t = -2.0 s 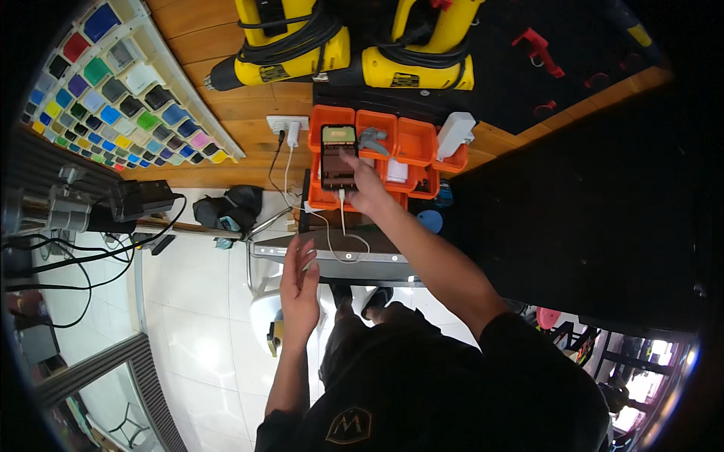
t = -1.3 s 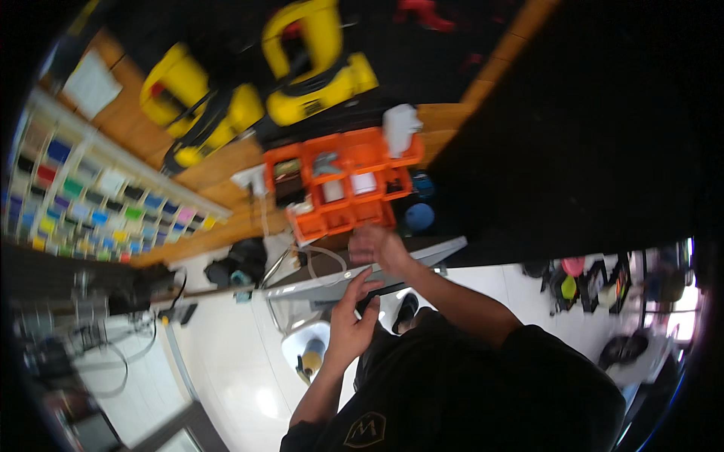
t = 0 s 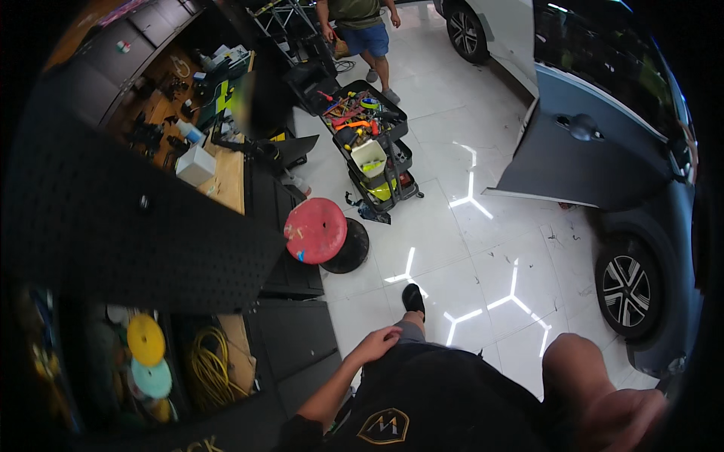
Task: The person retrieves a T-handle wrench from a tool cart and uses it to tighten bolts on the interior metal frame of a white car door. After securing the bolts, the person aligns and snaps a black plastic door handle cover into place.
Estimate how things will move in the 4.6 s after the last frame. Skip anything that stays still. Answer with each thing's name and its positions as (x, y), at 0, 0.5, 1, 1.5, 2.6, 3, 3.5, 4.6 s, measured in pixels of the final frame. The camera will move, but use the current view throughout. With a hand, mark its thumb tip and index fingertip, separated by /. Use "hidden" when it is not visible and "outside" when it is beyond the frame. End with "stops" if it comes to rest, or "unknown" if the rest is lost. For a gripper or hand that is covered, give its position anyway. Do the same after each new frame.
left hand: (397, 339)/(402, 331) (396, 194)/(398, 187) (404, 119)/(402, 119) (402, 48)/(401, 54) (316, 28)/(314, 30) (292, 47)/(293, 50) (274, 56)/(275, 58) (237, 75)/(238, 79)

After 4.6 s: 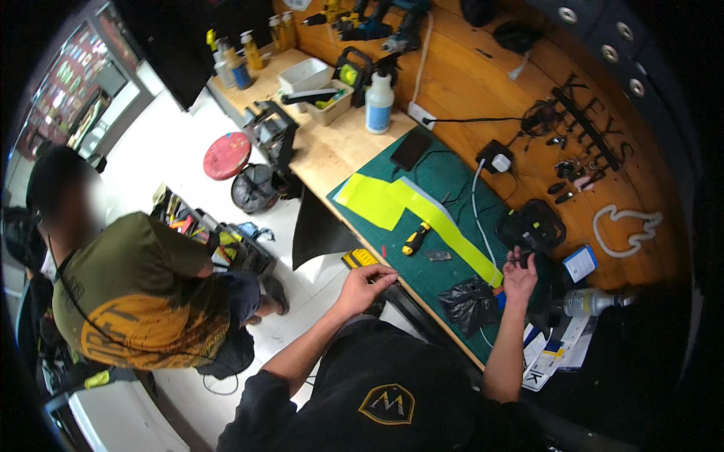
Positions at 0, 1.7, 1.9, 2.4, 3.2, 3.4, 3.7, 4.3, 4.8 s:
small black earbud case: (521, 260) (520, 257) (521, 273) (511, 270) (497, 317) hidden hidden hidden hidden
left hand: (396, 278)/(397, 275) (414, 258)/(413, 245) (387, 284)/(387, 272) (342, 346)/(340, 336) (299, 435)/(301, 426) (264, 450)/(265, 442) outside (180, 430)/(180, 424) (132, 378)/(134, 374)
right hand: (535, 257)/(529, 251) (522, 253)/(520, 247) (531, 269)/(529, 265) (508, 261)/(521, 256) (369, 389)/(365, 384) (296, 408)/(288, 403) (202, 432)/(198, 428) (164, 382)/(166, 382) (129, 309)/(130, 309)

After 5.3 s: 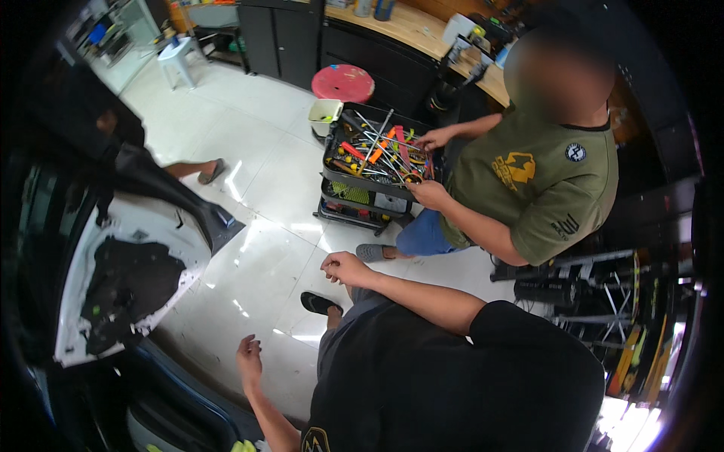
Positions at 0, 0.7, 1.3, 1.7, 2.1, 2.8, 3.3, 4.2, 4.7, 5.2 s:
left hand: (254, 342)/(253, 336) (173, 181)/(164, 167) (166, 184)/(158, 177) (170, 188)/(168, 181) (202, 205)/(203, 197) (190, 210)/(189, 198) (196, 286)/(194, 285) (194, 328)/(201, 326) (318, 421)/(332, 419) (264, 228)/(255, 204)
right hand: (325, 270)/(323, 270) (310, 206)/(309, 209) (400, 131)/(400, 129) (410, 104)/(410, 105) (372, 150)/(372, 151) (382, 168)/(383, 169) (246, 144)/(245, 144) (303, 210)/(310, 214) (390, 174)/(390, 174) (367, 138)/(377, 133)

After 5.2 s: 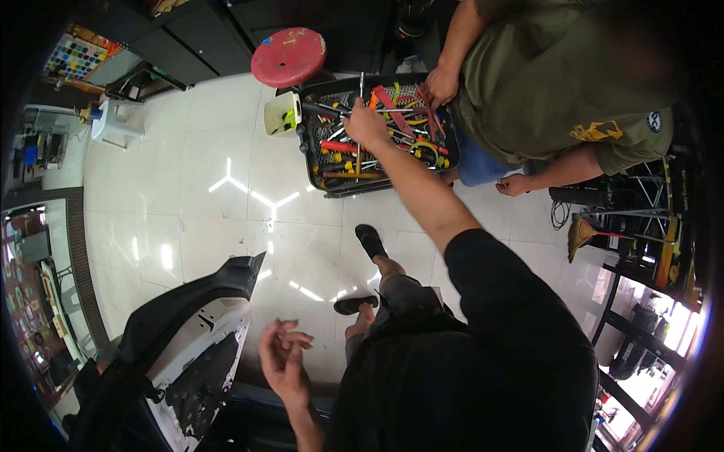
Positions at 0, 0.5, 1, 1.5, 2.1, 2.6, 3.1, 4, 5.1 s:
T-handle wrench with yellow grip: (360, 133) (363, 104) (273, 371) outside (227, 441) (219, 451) stops
left hand: (298, 346)/(273, 320) (294, 374)/(268, 350) (280, 451)/(263, 439) outside (204, 450)/(200, 438) outside/(189, 444) outside/(178, 442) (180, 446)/(179, 436) (184, 444)/(184, 439)
right hand: (350, 119)/(359, 106) (353, 103)/(356, 109) (275, 347)/(274, 348) (247, 451)/(255, 443) (260, 424)/(245, 418) (243, 450)/(233, 445) outside/(221, 450) outside (222, 447)/outside

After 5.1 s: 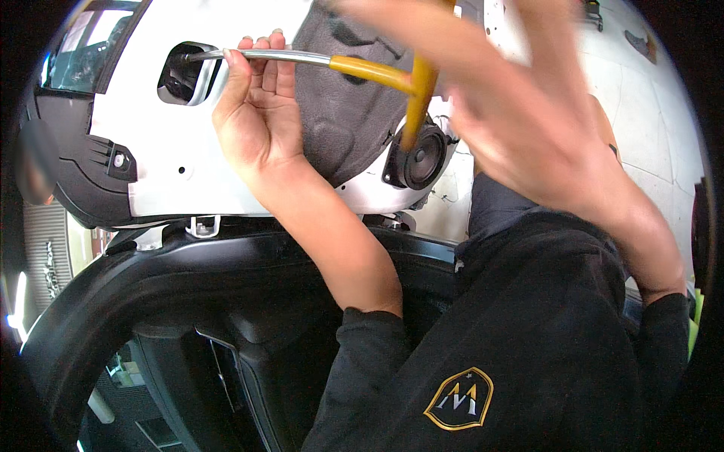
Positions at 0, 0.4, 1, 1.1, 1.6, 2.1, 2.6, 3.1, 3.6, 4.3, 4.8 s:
T-handle wrench with yellow grip: (322, 60) (329, 47) (334, 36) (331, 31) (336, 28) (341, 21) (350, 17) (341, 39) (351, 41) (348, 31) (344, 41)
left hand: (222, 57)/(245, 42) (231, 56)/(239, 29) (233, 54)/(229, 29) (233, 51)/(229, 25) (215, 52)/(236, 23) (219, 32)/(237, 16) (212, 40)/(230, 9) (211, 48)/(225, 19) (208, 47)/(248, 12) (214, 47)/(230, 22) (210, 47)/(237, 19)
right hand: (412, 31)/outside (506, 91)/(504, 42) (502, 31)/(489, 75) outside/(419, 39) (287, 28)/(307, 51) (262, 21)/(293, 25) (288, 13)/(315, 21) (291, 13)/(316, 20) (271, 21)/(295, 28) (250, 33)/(273, 39) (243, 34)/(266, 41)

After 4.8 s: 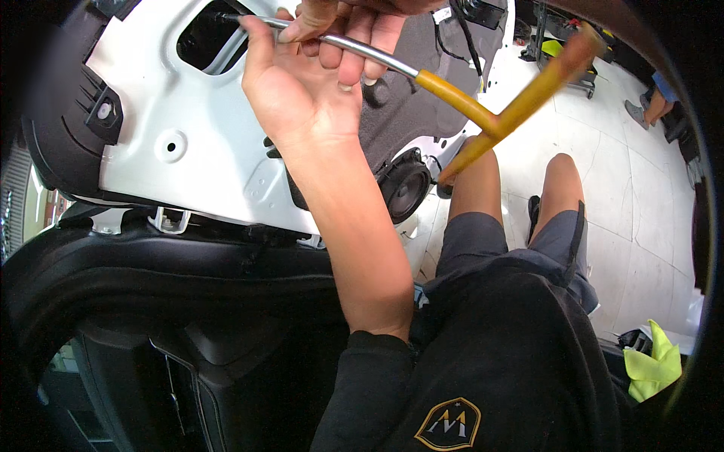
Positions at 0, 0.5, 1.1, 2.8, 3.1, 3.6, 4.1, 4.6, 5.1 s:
T-handle wrench with yellow grip: (393, 63) (386, 70) (402, 53) (369, 86) (359, 84) (370, 93) (400, 97) (411, 107) (508, 167)
left hand: (254, 17)/outside (255, 24)/outside (243, 13)/(284, 1) (252, 8)/(255, 26) (247, 11)/(241, 28) (254, 10)/(241, 36) (256, 10)/(217, 26) (256, 22)/(246, 34) (318, 76)/(314, 62)
right hand: (298, 17)/(313, 34) (299, 17)/(314, 34) (292, 18)/(306, 37) (283, 35)/(293, 56) (284, 49)/(298, 71) (294, 50)/(310, 74) (309, 56)/(343, 79) (423, 119)/(437, 124) (518, 184)/(519, 196)

